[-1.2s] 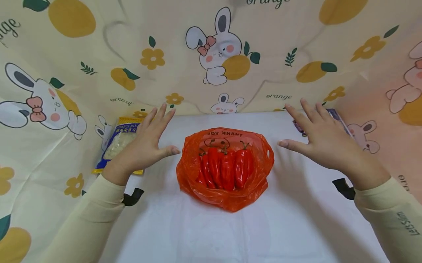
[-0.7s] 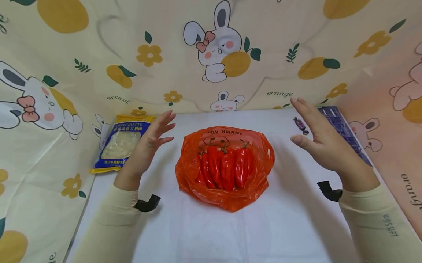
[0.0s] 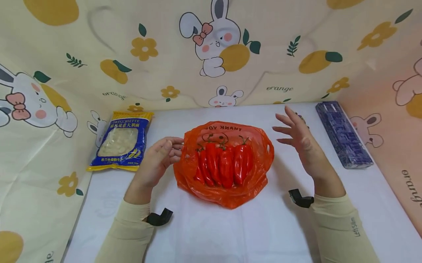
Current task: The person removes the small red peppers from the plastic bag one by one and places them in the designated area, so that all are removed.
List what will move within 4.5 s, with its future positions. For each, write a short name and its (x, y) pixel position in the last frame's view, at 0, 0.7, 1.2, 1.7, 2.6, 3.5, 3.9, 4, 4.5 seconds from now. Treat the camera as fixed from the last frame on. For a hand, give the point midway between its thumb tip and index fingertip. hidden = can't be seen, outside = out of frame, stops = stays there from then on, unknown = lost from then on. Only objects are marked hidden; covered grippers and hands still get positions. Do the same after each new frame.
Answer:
red pepper: (243, 163) (243, 163) (243, 163) (243, 163) (240, 165) (249, 156) (266, 152) (271, 152) (278, 158)
left hand: (181, 140) (192, 148) (195, 150) (192, 146) (194, 146) (191, 144) stops
right hand: (294, 121) (272, 128) (256, 135) (247, 145) (237, 157) (254, 147) (273, 141) (278, 140) (283, 146)

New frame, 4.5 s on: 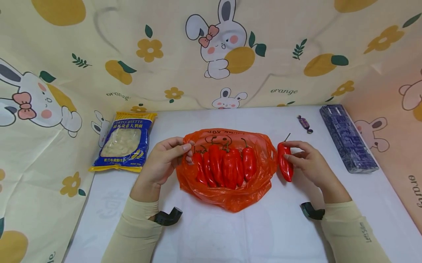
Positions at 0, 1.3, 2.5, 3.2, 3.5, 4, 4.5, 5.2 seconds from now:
red pepper: (285, 161) (277, 176) stops
red pepper: (249, 164) (249, 164) (249, 164) (249, 164) (247, 163) (244, 162) (244, 165) (256, 158)
right hand: (287, 149) (290, 151) (264, 148) (248, 152) (245, 155) (244, 156) (244, 154) (260, 148)

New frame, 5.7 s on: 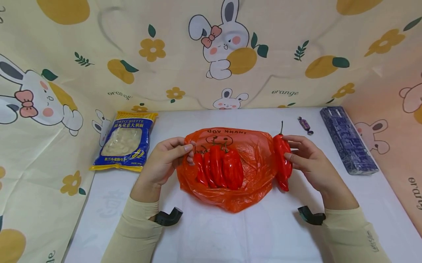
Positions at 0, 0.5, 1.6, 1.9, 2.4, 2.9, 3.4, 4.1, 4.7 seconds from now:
red pepper: (282, 156) (297, 162) (288, 173) (288, 173) stops
right hand: (287, 145) (300, 150) (295, 164) (296, 163) (297, 163) (296, 164) (301, 152) (270, 154) (243, 158)

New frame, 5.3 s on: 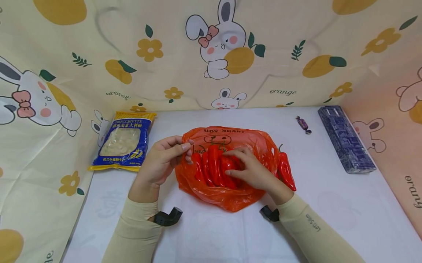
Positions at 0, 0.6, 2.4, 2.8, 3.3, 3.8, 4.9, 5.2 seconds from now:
red pepper: (229, 169) (229, 169) (266, 158) (287, 157) (298, 165) (297, 171) stops
right hand: (228, 163) (226, 163) (270, 145) (292, 144) (301, 151) (300, 157) (306, 155) (312, 148)

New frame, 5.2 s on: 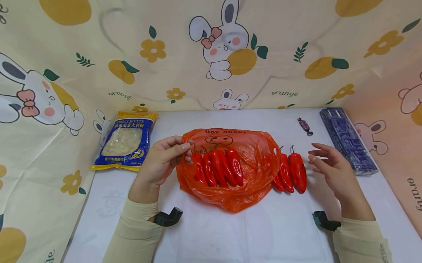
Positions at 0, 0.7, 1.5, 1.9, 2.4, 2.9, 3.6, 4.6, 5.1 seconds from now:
red pepper: (235, 167) (235, 167) (235, 167) (235, 167) (235, 167) (238, 166) (264, 157) (310, 163) (310, 171)
right hand: (314, 149) (286, 152) (241, 155) (235, 156) (233, 161) (238, 157) (267, 154) (312, 155) (311, 163)

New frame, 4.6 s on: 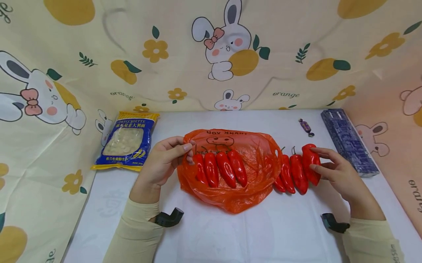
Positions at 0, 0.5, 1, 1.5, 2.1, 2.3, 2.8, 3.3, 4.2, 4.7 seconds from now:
red pepper: (311, 164) (311, 172) stops
right hand: (313, 156) (312, 164) (312, 164) (316, 160) (322, 148) (308, 149) (269, 158) (245, 157) (234, 162) (234, 163)

